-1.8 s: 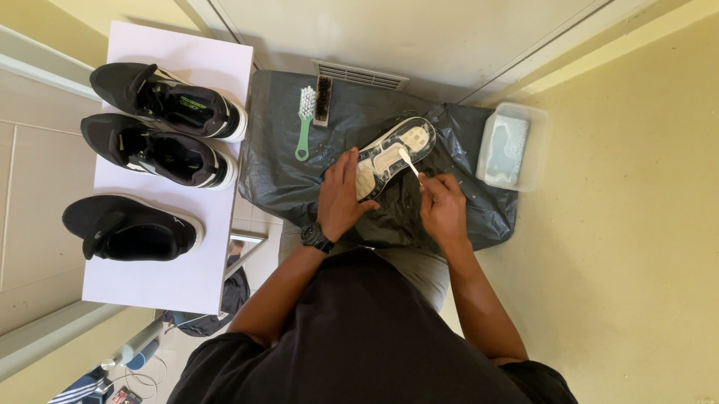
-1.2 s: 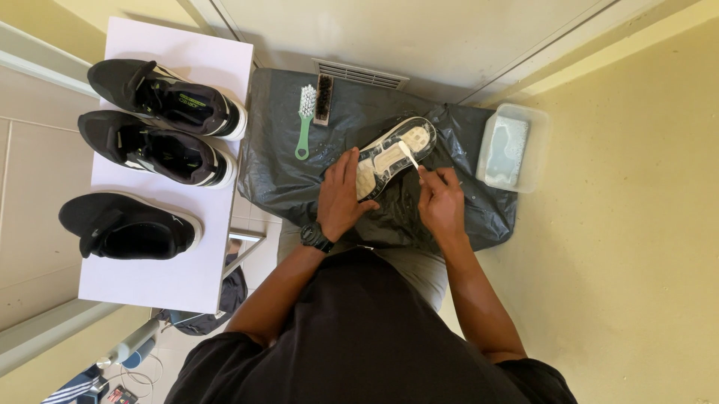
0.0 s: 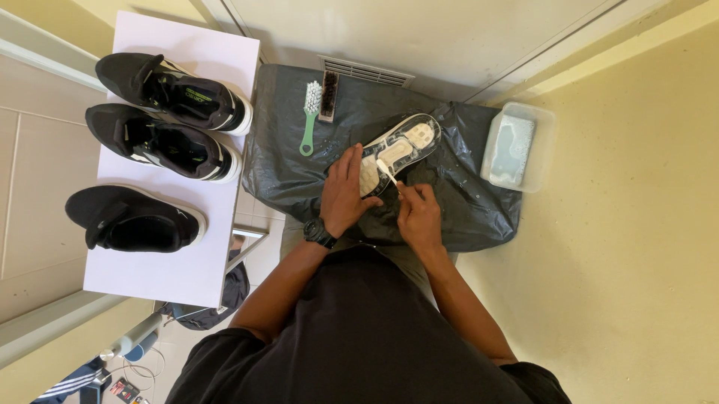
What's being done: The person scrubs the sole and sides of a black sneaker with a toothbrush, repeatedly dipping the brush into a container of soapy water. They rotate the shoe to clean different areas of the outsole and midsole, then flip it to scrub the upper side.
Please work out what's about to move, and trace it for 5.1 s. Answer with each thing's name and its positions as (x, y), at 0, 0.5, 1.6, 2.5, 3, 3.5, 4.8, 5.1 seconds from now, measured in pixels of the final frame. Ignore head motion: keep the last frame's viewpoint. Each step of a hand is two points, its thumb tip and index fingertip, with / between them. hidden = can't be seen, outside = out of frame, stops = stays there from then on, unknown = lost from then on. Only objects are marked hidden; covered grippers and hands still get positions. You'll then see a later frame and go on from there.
white and yellow toothbrush: (392, 177) (420, 161) (425, 166) (413, 163) (412, 160) (394, 180) (381, 186) (392, 171)
right hand: (407, 195)/(399, 185) (431, 182)/(424, 170) (436, 188)/(431, 174) (424, 181)/(419, 171) (424, 181)/(418, 168) (405, 191)/(400, 183) (390, 199)/(385, 190) (401, 185)/(396, 174)

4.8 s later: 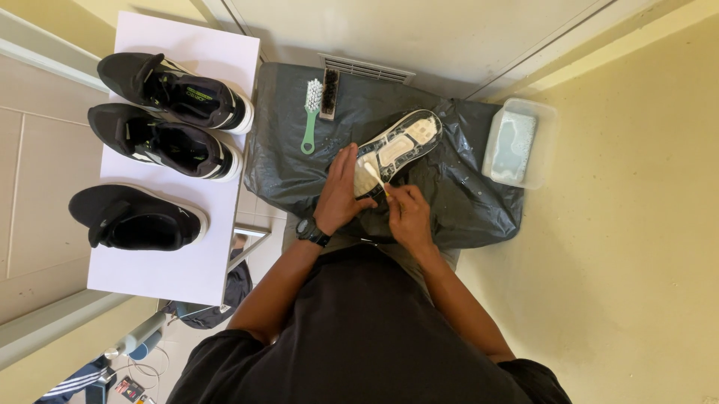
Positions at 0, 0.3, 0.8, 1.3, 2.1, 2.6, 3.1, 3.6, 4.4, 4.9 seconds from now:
white and yellow toothbrush: (381, 183) (392, 167) (355, 204) (380, 174) (353, 206) (392, 168) (355, 207) (392, 175) (383, 194) (375, 196)
left hand: (379, 199)/(355, 145) (375, 204)/(346, 149) (367, 202)/(345, 153) (370, 202)/(344, 152) (366, 200)/(343, 154) (370, 200)/(343, 153) (368, 203)/(343, 154) (371, 199)/(344, 152) (369, 200)/(358, 160) (370, 199)/(357, 159)
right hand: (391, 196)/(386, 187) (401, 181)/(396, 170) (369, 214)/(357, 207) (393, 186)/(383, 177) (369, 212)/(355, 209) (400, 184)/(394, 172) (369, 217)/(359, 211) (404, 192)/(396, 180) (392, 209)/(387, 200) (388, 210)/(379, 201)

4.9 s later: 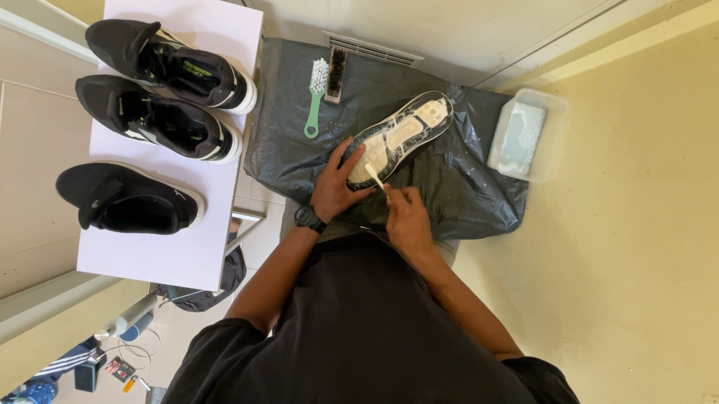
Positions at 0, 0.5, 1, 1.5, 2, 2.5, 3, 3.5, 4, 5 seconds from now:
black sneaker with white sole: (398, 139) (398, 139) (394, 141) (394, 141) (395, 141) (397, 141) (399, 141) (398, 140) (398, 139) (394, 120)
white and yellow toothbrush: (380, 184) (375, 189) (448, 135) (411, 131) (416, 129) (459, 128) (401, 182) (434, 149) (406, 172) (523, 140)
left hand: (374, 187)/(364, 145) (374, 187)/(364, 145) (373, 187)/(363, 145) (374, 187)/(347, 138) (373, 187)/(357, 143) (375, 186)/(358, 143) (375, 187)/(359, 142) (374, 187)/(358, 142) (377, 187)/(356, 141) (369, 156)/(349, 123)
right hand: (393, 199)/(384, 189) (388, 202)/(380, 193) (458, 152)/(452, 139) (421, 146)/(415, 136) (428, 143)/(421, 133) (464, 147)/(463, 138) (410, 194)/(404, 185) (444, 162)/(438, 155) (416, 182)/(410, 174) (525, 164)/(525, 151)

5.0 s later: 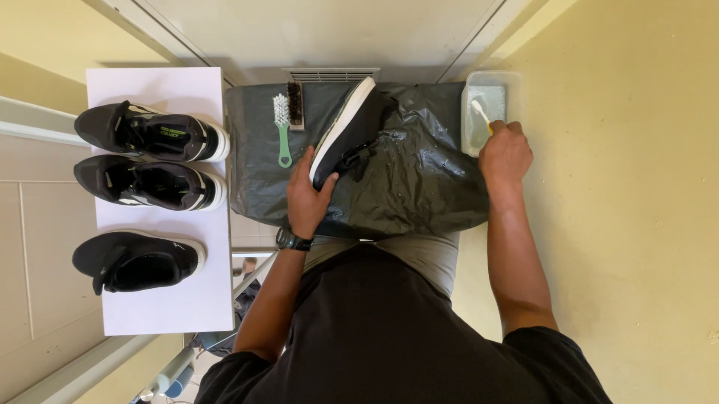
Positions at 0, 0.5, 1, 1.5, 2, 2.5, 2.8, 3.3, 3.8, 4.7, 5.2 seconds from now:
black sneaker with white sole: (351, 132) (370, 145) (378, 151) (378, 154) (380, 155) (380, 157) stops
white and yellow toothbrush: (486, 120) (516, 137) (475, 153) (409, 143) (368, 178) (401, 149) (358, 191) (384, 164) (347, 203) (375, 170) (345, 209)
left hand: (335, 170)/(309, 145) (334, 174)/(324, 153) (354, 184)/(336, 158) stops
right hand: (495, 142)/(492, 130) (506, 166)/(519, 145) (474, 178)/(478, 163) (420, 167)/(412, 152) (387, 196)/(374, 185) (416, 176)/(406, 157) (375, 211)/(362, 199) (400, 188)/(390, 174) (370, 219)/(353, 209) (393, 194)/(381, 178) (371, 218)/(355, 213)

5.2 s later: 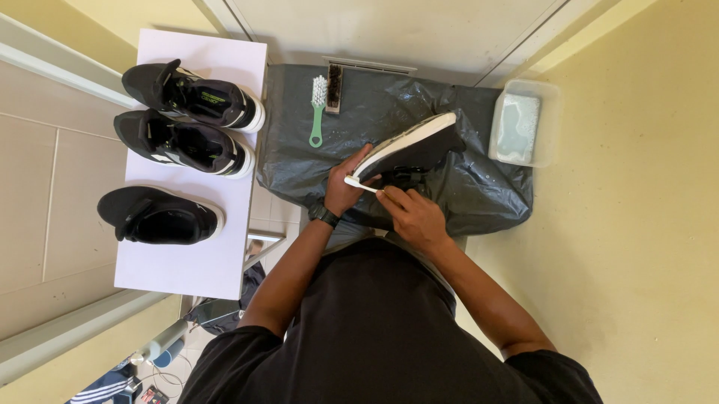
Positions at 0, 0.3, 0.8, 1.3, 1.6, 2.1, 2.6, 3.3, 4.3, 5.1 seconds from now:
white and yellow toothbrush: (371, 190) (392, 173) (465, 133) (428, 150) (463, 134) (458, 138) (450, 140) (426, 147) (423, 149) (461, 130)
right hand: (395, 203)/(380, 195) (407, 190)/(395, 177) (465, 156)/(467, 140) (439, 172)/(432, 157) (465, 158)/(464, 141) (458, 164)/(459, 144) (456, 166)/(453, 149) (438, 174)/(429, 156) (438, 176)/(426, 158) (467, 156)/(464, 137)

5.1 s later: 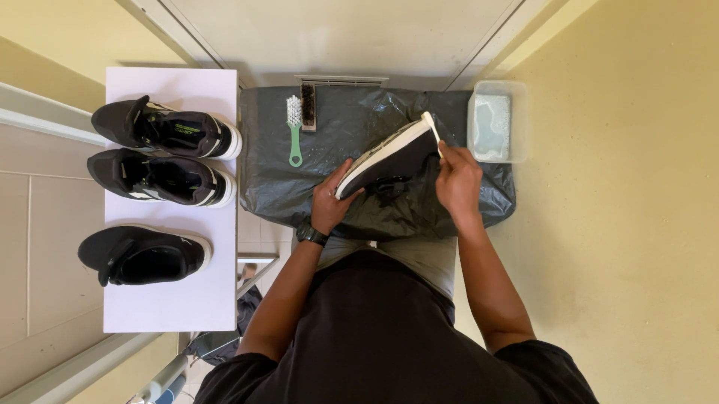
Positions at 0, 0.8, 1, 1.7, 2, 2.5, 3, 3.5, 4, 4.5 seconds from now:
white and yellow toothbrush: (436, 136) (395, 163) (372, 185) (391, 167) (425, 141) (389, 169) (359, 204) (379, 177) (357, 202) (416, 154)
right hand: (445, 160)/(439, 142) (416, 190)/(401, 172) (394, 206)/(376, 191) (410, 192)/(397, 176) (439, 169)/(430, 150) (405, 197)/(393, 178) (383, 221)/(365, 210) (400, 199)/(383, 183) (383, 216)/(363, 206) (427, 180)/(420, 163)

